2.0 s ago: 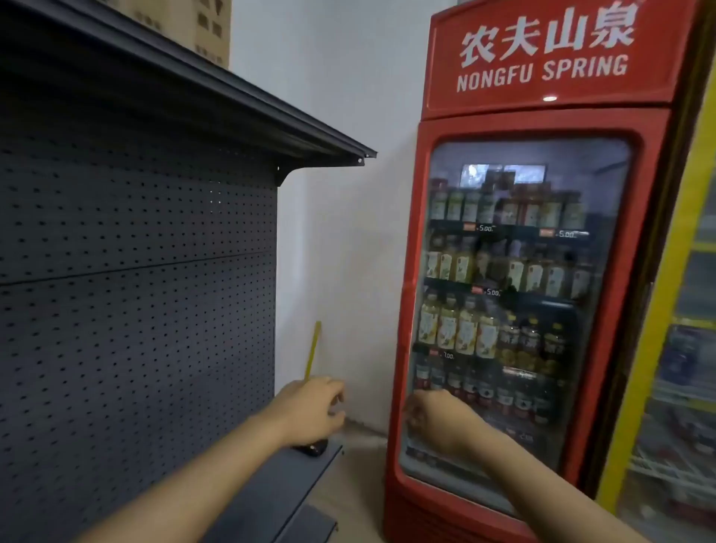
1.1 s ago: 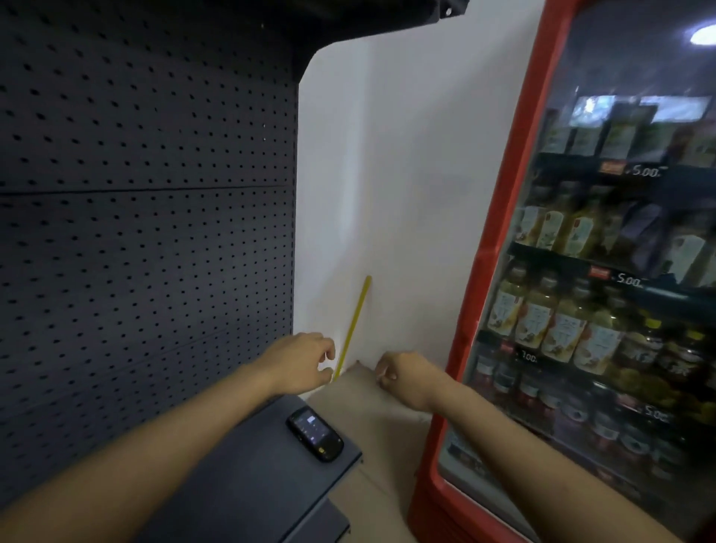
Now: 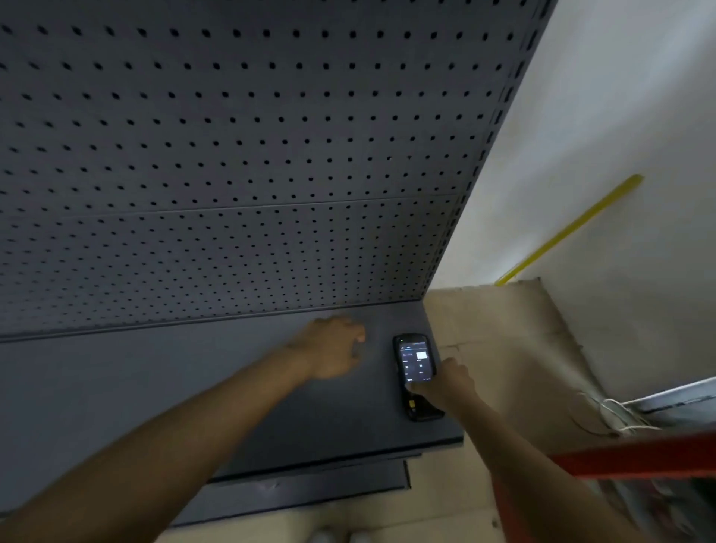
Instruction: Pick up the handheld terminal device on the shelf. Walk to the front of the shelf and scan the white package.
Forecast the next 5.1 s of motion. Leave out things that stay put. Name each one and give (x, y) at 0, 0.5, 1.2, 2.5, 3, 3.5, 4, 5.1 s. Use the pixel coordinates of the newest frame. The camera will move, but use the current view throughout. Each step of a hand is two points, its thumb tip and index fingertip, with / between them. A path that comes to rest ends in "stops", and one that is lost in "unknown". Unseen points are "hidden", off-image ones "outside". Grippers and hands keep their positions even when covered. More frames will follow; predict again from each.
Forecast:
black handheld scanner terminal: (417, 375) (415, 375) (331, 356) hidden hidden hidden hidden hidden
left hand: (362, 352)/(364, 335) (353, 354)/(354, 336) (255, 344)/(258, 317) unknown
right hand: (406, 381)/(443, 370) (395, 377)/(433, 367) (306, 393)/(321, 367) unknown

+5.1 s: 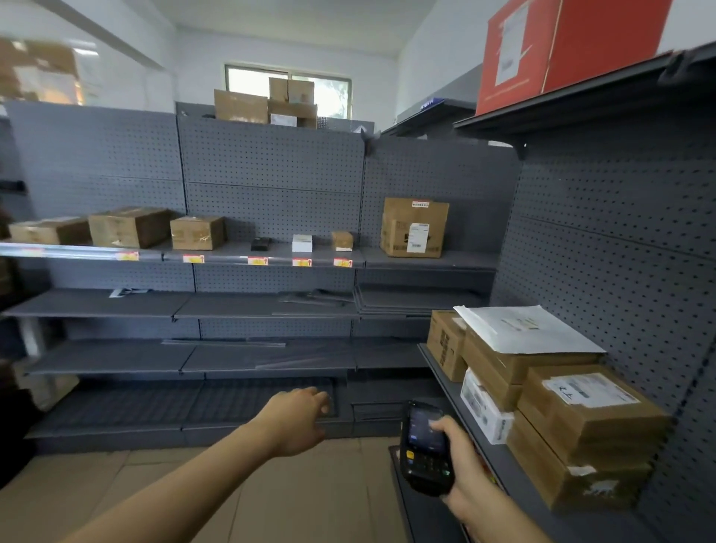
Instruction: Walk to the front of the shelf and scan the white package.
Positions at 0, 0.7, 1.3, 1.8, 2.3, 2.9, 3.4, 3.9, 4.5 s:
black handheld scanner terminal: (426, 447) (404, 348) (466, 308) (498, 311) (517, 328) (512, 332) (508, 315) (489, 287) (477, 272)
white padded mailer: (526, 329) (526, 329) (526, 329) (526, 329) (526, 329) (512, 332) (508, 308) (515, 280) (524, 271)
left hand: (325, 423)/(328, 406) (344, 327)/(348, 324) (427, 294)/(431, 292) (477, 298)/(484, 297) (504, 309)/(511, 308) (502, 309)/(512, 303) (502, 292)/(508, 284) (500, 272)/(504, 262) (502, 267)/(502, 257)
right hand: (421, 428)/(407, 442) (403, 335)/(401, 339) (470, 299)/(470, 300) (504, 303)/(504, 304) (519, 316)/(536, 329) (513, 318)/(535, 331) (500, 308)/(529, 310) (475, 287)/(501, 279) (461, 272)/(488, 266)

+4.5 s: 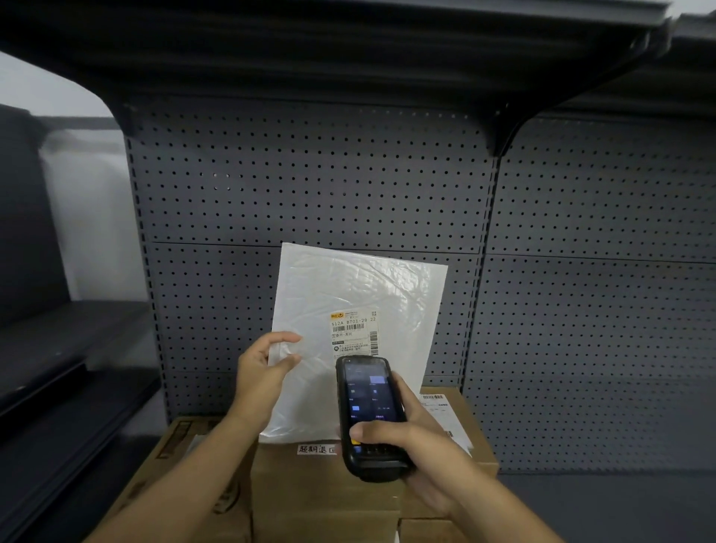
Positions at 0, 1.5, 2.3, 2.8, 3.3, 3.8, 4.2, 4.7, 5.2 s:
black handheld scanner terminal: (371, 418) (363, 399) (362, 403) (391, 402) (499, 434) (692, 478) (693, 485) (653, 474) (646, 467)
white padded mailer: (350, 345) (339, 344) (340, 346) (387, 334) (486, 353) (612, 389) (578, 441) (551, 481) (550, 517)
left hand: (301, 357)/(301, 342) (294, 357)/(294, 342) (295, 361)/(293, 345) (336, 351)/(334, 334) (438, 366)/(442, 337) (582, 396)/(588, 367) (581, 442)/(584, 412) (553, 464)/(552, 443) (546, 490)/(537, 465)
right hand: (350, 450)/(351, 383) (345, 431)/(348, 364) (343, 435)/(347, 366) (368, 432)/(378, 361) (475, 456)/(478, 392) (675, 498)/(656, 425) (676, 500)/(663, 443) (637, 482)/(628, 444) (637, 481)/(623, 443)

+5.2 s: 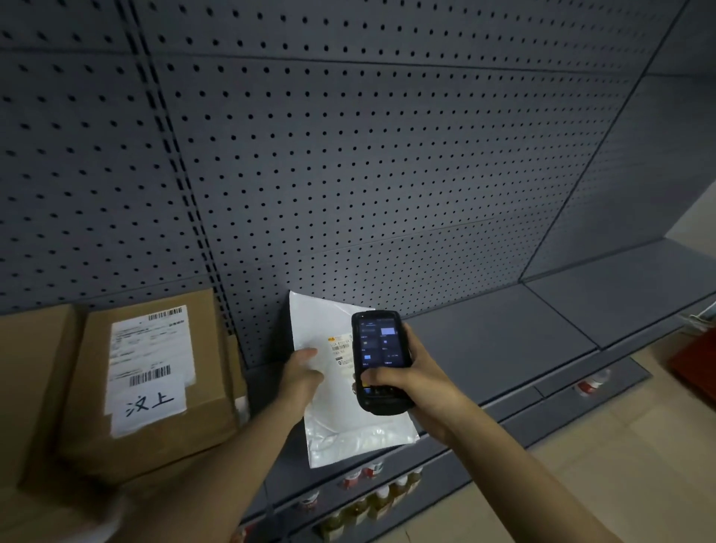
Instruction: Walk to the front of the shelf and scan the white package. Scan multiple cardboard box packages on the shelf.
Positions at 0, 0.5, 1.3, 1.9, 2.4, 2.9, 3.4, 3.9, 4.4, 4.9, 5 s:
black handheld scanner terminal: (381, 362) (359, 354) (233, 348) (240, 351) (244, 356) (263, 365) (289, 373) (298, 451) (257, 469) (233, 474) (233, 473)
white padded mailer: (342, 381) (349, 417) (346, 437) stops
small cardboard box labeled 汶上: (151, 383) (151, 383) (151, 383) (157, 379) (161, 380) (172, 373) (200, 343) (215, 330) (182, 323) (173, 328) (176, 330)
left hand: (317, 378)/(315, 351) (307, 378)/(315, 348) (145, 359)/(137, 336) (164, 438)/(130, 362) (164, 438)/(117, 357) (184, 434)/(125, 358) (229, 416)/(156, 345) (225, 400)/(164, 339) (195, 394)/(135, 332) (199, 394)/(131, 334) (202, 395)/(133, 335)
right hand: (363, 388)/(370, 332) (342, 379)/(346, 326) (206, 375)/(217, 323) (216, 371)/(227, 333) (218, 377)/(230, 337) (238, 390)/(250, 341) (265, 415)/(263, 335) (287, 525)/(256, 402) outside/(212, 419) outside/(196, 424) outside/(197, 423)

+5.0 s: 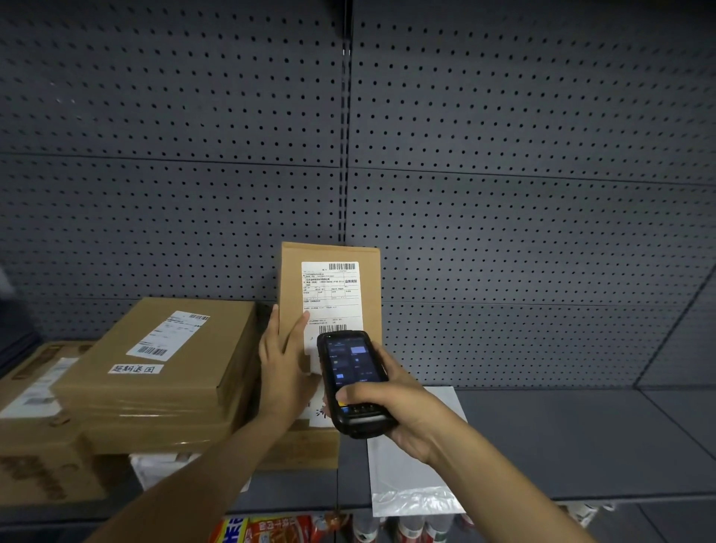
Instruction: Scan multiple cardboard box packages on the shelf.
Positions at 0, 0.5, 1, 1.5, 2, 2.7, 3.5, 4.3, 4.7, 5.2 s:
black handheld scanner terminal: (356, 383) (359, 397) (383, 409) (445, 413) (484, 419) (468, 417) (356, 403) (351, 411) (349, 418) (345, 423)
small cardboard box labeled 汶上: (331, 311) (334, 317) (355, 325) (412, 348) (422, 385) (425, 398) (432, 398) stops
small cardboard box labeled 济宁: (305, 442) (305, 442) (305, 442) (305, 442) (305, 442) (305, 442) (302, 386) (308, 385) (310, 388) (316, 374)
left hand: (327, 366)/(305, 313) (329, 374)/(307, 320) (342, 382)/(329, 327) (412, 398)/(386, 341) (440, 421)/(404, 370) (436, 423)/(410, 385) (314, 434)/(293, 388) (319, 439)/(268, 386) (321, 443)/(283, 403) (329, 436)/(290, 388)
right hand: (339, 410)/(339, 356) (341, 425)/(342, 365) (364, 436)/(364, 374) (427, 437)/(439, 375) (467, 434)/(474, 390) (452, 429)/(459, 393) (339, 418)/(347, 383) (335, 428)/(342, 391) (333, 433)/(340, 397) (327, 440)/(335, 398)

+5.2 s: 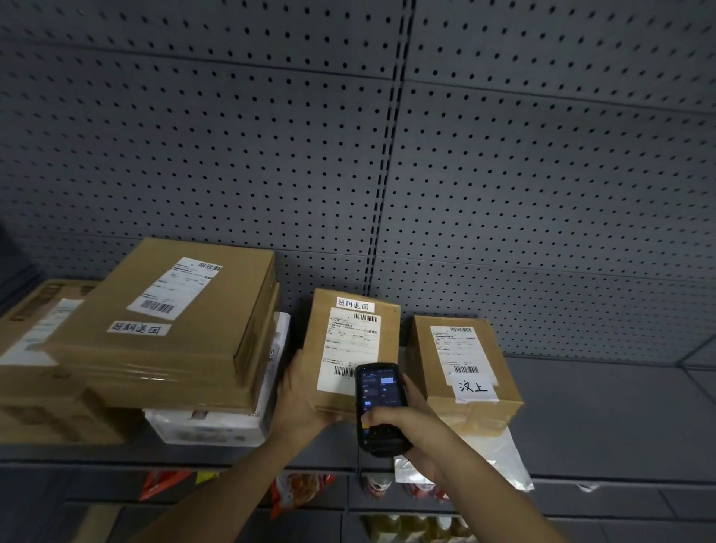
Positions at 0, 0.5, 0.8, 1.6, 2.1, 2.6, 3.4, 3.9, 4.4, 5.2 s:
black handheld scanner terminal: (381, 409) (382, 416) (386, 425) (389, 422) (390, 422) (429, 407) (544, 395) (539, 388) (406, 373) (200, 365)
small cardboard box labeled 济宁: (349, 349) (365, 314) (368, 304) (366, 300) (364, 299) (414, 290) (474, 323) (472, 323) (485, 326) (485, 326)
left hand: (357, 411)/(314, 352) (361, 385)/(305, 317) (364, 379)/(304, 308) (363, 369)/(306, 303) (364, 374)/(306, 307) (410, 349)/(354, 297) (490, 353)/(433, 309) (498, 372)/(444, 308) (337, 339)/(333, 317) (84, 321)/(82, 293)
right hand: (362, 430)/(369, 376) (360, 442)/(359, 379) (363, 452)/(363, 382) (368, 451)/(370, 377) (365, 443)/(372, 377) (400, 428)/(434, 360) (518, 414)/(543, 351) (516, 407)/(536, 347) (382, 397)/(399, 335) (148, 389)/(213, 326)

